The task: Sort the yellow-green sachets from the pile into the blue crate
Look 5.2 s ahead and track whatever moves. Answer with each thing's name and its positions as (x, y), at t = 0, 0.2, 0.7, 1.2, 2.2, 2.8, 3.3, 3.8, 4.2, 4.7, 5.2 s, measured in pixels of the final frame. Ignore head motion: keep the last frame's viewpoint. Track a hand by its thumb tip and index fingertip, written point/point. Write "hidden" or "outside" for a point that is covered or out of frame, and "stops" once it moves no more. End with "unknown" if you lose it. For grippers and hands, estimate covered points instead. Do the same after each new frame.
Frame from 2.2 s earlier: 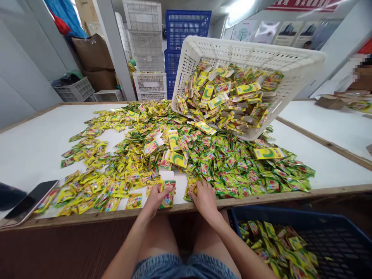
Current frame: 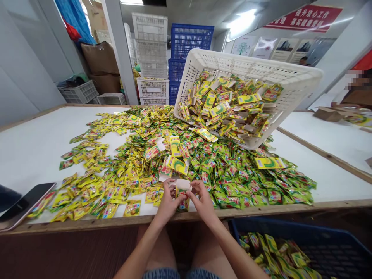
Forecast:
small yellow-green carton: (177, 165) (177, 165) (177, 165) (177, 165) (177, 165) (177, 164) (169, 198) (167, 197) (149, 200) (148, 204) (155, 200)
bunch of yellow-green sachets: hidden hidden hidden hidden hidden hidden hidden (187, 189) (178, 196) (172, 202) (175, 196)
left hand: (185, 194)/(178, 182) (183, 195)/(182, 194) (182, 194)/(183, 193) (182, 187)/(182, 189) (181, 198)/(184, 194) (181, 166)/(180, 170) (172, 197)/(163, 188) (170, 193)/(167, 187) (154, 193)/(155, 190) (155, 195)/(155, 191) (164, 194)/(164, 194)
right hand: (189, 191)/(190, 185) (187, 191)/(184, 191) (186, 193)/(183, 192) (186, 187)/(183, 189) (191, 197)/(185, 192) (258, 211)/(252, 204) (171, 215)/(167, 195) (190, 202)/(185, 192) (178, 203)/(176, 190) (169, 206)/(169, 195) (175, 194)/(176, 190)

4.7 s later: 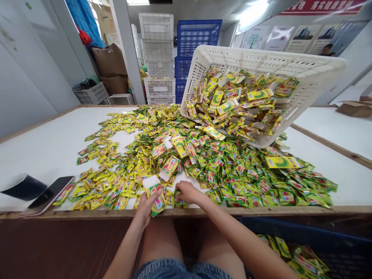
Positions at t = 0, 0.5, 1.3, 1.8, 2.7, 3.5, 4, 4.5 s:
small yellow-green carton: (156, 198) (162, 194) (176, 200) (184, 195) (184, 194) (184, 194) (184, 195) hidden
bunch of yellow-green sachets: (178, 198) (182, 192) (177, 182) (185, 182) hidden hidden hidden hidden
left hand: (162, 189)/(162, 186) (171, 189)/(170, 189) (188, 197)/(184, 194) (194, 190)/(192, 186) (183, 190)/(182, 187) (184, 185)/(185, 185) (183, 190)/(186, 186) (167, 172)/(168, 165)
right hand: (176, 201)/(176, 191) (181, 190)/(182, 186) (175, 181)/(176, 177) (186, 182)/(187, 178) (189, 187)/(185, 187) (188, 185)/(186, 186) (192, 191)/(188, 189) (252, 224)/(253, 220)

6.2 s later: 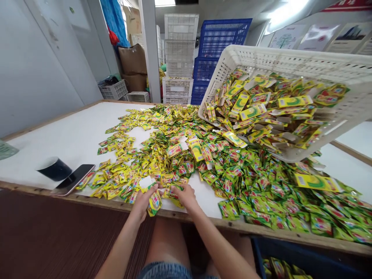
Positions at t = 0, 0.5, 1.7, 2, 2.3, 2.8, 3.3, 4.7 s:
small yellow-green carton: (153, 199) (158, 196) (197, 205) (200, 204) (204, 202) (203, 200) stops
bunch of yellow-green sachets: (176, 188) (175, 190) (199, 186) (200, 190) (203, 188) hidden hidden hidden
left hand: (158, 184)/(159, 180) (166, 188)/(170, 188) (210, 200)/(206, 197) (212, 200)/(208, 193) (214, 201)/(212, 192) (211, 199)/(205, 188) (202, 202)/(196, 184) (200, 191)/(201, 189)
right hand: (172, 186)/(175, 187) (174, 186)/(175, 188) (207, 185)/(200, 182) (201, 187)/(198, 186) (207, 191)/(207, 191) (212, 199)/(212, 192) (209, 200)/(207, 193) (205, 190)/(201, 189)

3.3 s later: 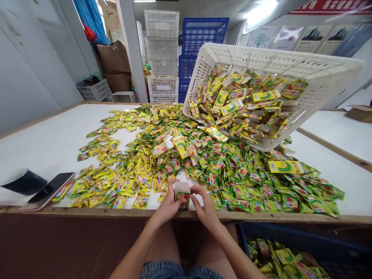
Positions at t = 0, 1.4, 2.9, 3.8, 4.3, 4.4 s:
small yellow-green carton: (192, 151) (192, 151) (192, 151) (150, 204) (145, 200) (147, 200)
left hand: (185, 198)/(180, 182) (183, 188)/(184, 186) (177, 192)/(177, 185) (156, 196)/(160, 191) (149, 192)/(152, 185) (151, 192)/(154, 186)
right hand: (192, 196)/(190, 189) (187, 186)/(184, 186) (210, 179)/(207, 177) (167, 176)/(164, 169) (185, 187)/(179, 182) (184, 185)/(182, 180)

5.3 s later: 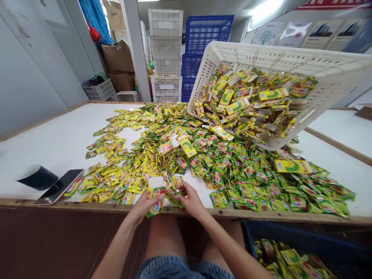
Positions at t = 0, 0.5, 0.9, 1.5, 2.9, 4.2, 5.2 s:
small yellow-green carton: (156, 198) (176, 188) (186, 195) (187, 194) stops
bunch of yellow-green sachets: (178, 191) (199, 178) (188, 181) (188, 180) hidden hidden hidden
left hand: (165, 194)/(166, 187) (184, 188)/(182, 181) (197, 190)/(196, 189) (197, 189)/(196, 187) (190, 187)/(182, 181) (188, 186)/(188, 183) (188, 183)/(187, 181)
right hand: (176, 195)/(177, 189) (199, 177)/(200, 175) (194, 177)/(187, 176) (188, 179)/(187, 176) (194, 184)/(192, 181) (195, 186)/(192, 184) (195, 181)/(193, 184)

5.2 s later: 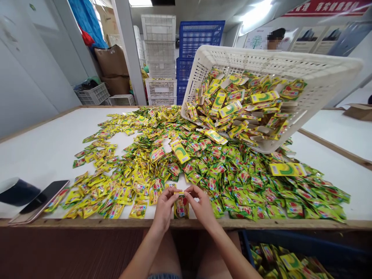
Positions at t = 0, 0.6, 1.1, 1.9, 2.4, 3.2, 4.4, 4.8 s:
small yellow-green carton: (181, 205) (202, 206) hidden hidden hidden hidden hidden hidden
small yellow-green carton: (158, 153) (158, 153) (156, 151) (155, 191) (163, 199) (174, 201) (180, 207) (180, 207)
bunch of yellow-green sachets: hidden hidden hidden (171, 182) (181, 187) (192, 182) (179, 191) (181, 190)
left hand: (179, 194)/(178, 192) (182, 192)/(181, 184) (161, 155)/(154, 145) (158, 188)/(161, 181) (167, 194)/(170, 188) (179, 196)/(178, 189) (188, 199)/(186, 194) (188, 199)/(186, 196)
right hand: (187, 192)/(185, 195) (211, 213)/(210, 200) (228, 228)/(224, 220) (167, 183)/(169, 178) (181, 185)/(180, 183) (191, 180)/(193, 176) (184, 192)/(181, 189) (184, 194)/(185, 194)

